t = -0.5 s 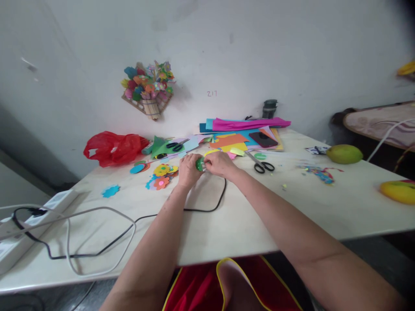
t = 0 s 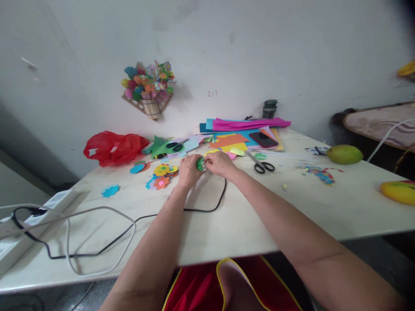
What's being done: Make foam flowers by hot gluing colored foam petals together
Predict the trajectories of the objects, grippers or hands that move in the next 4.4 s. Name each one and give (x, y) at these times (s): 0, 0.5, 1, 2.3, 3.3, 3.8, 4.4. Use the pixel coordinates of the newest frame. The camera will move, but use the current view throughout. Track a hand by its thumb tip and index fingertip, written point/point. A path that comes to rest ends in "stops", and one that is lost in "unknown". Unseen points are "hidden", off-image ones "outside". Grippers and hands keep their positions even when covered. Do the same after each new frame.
green foam flower: (200, 163) (201, 164) (197, 163) (197, 162) (239, 161) (245, 167) (239, 169)
left hand: (203, 167)/(202, 159) (204, 168)/(204, 159) (204, 166)/(200, 157) (204, 164)/(199, 157) (241, 164)/(238, 160) (241, 172)/(245, 159) (198, 160)/(196, 156)
right hand: (207, 163)/(204, 162) (208, 164)/(206, 165) (209, 156)/(211, 158) (213, 152)/(214, 154) (237, 133)/(238, 136) (241, 139)/(242, 141) (230, 147)/(232, 153)

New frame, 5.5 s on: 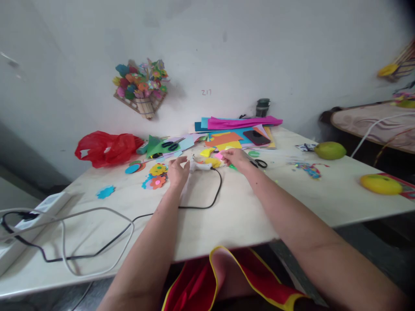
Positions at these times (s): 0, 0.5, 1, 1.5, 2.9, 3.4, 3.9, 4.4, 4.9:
left hand: (188, 161)/(187, 158) (189, 163)/(188, 160) (187, 163)/(187, 160) (188, 163)/(187, 159) (195, 171)/(187, 163) stops
right hand: (221, 153)/(222, 156) (216, 154)/(219, 157) (217, 154)/(219, 157) (217, 153)/(221, 157) (225, 162)/(227, 161) (223, 160)/(227, 162) (223, 158)/(227, 160) (225, 156)/(226, 159) (226, 159)/(228, 162)

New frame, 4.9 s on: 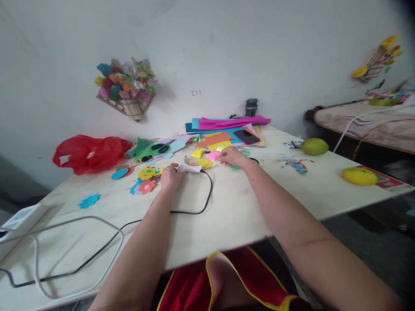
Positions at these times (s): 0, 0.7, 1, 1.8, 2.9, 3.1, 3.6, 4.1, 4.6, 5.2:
yellow foam flower: (202, 162) (202, 162) (202, 162) (202, 162) (201, 163) (202, 162) (188, 160) (193, 159) (186, 157) (163, 155)
white hot glue gun: (187, 168) (187, 168) (187, 168) (187, 168) (187, 168) (187, 168) (187, 168) (187, 168) (187, 168) (178, 170)
left hand: (184, 172)/(178, 166) (184, 172)/(178, 166) (183, 171)/(177, 164) (183, 171)/(176, 165) (183, 167)/(178, 161) (183, 164)/(180, 161) (188, 159)/(190, 163) (196, 164)/(194, 167) (185, 157)/(182, 162) (164, 156)/(162, 160)
right hand: (217, 160)/(220, 162) (215, 165)/(219, 168) (216, 166)/(219, 169) (212, 161)/(211, 164) (207, 163)/(206, 164) (207, 157)/(206, 158) (197, 163)/(190, 160) (198, 159)/(201, 163) (195, 158)/(198, 164) (188, 173)/(186, 163)

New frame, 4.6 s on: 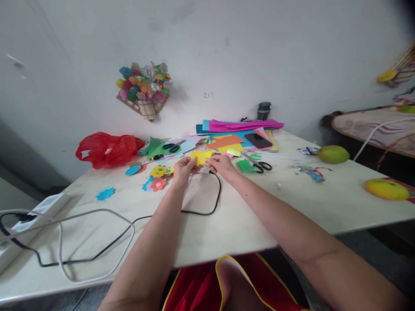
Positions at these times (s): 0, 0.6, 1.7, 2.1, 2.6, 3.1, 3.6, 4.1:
yellow foam flower: (198, 158) (176, 154) (193, 165) stops
white hot glue gun: (202, 171) (191, 170) (214, 158) (212, 161) stops
left hand: (197, 158)/(193, 162) (176, 156)/(175, 159) (193, 167)/(189, 168) (194, 168)/(191, 168) stops
right hand: (207, 159)/(209, 165) (198, 173)/(197, 164) (210, 167)/(215, 168) (208, 169)/(215, 170) stops

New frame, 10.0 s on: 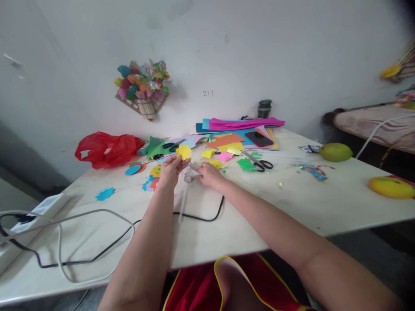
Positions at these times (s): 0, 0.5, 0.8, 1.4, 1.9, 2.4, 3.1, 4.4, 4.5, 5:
yellow foam flower: (184, 152) (196, 158) (197, 158) (202, 163) (205, 164) (206, 165) stops
left hand: (182, 155)/(179, 158) (193, 160)/(192, 161) (194, 161)/(193, 161) (200, 164)/(198, 163) (203, 166)/(202, 165) (205, 167)/(205, 166) (205, 167)/(203, 165) (207, 168)/(204, 169) stops
right hand: (195, 175)/(196, 172) (223, 169)/(226, 170) (222, 171)/(224, 170) (211, 160)/(211, 160) (208, 162)/(208, 162) (207, 163)/(206, 163) (210, 155)/(212, 160) (206, 165)/(211, 166) stops

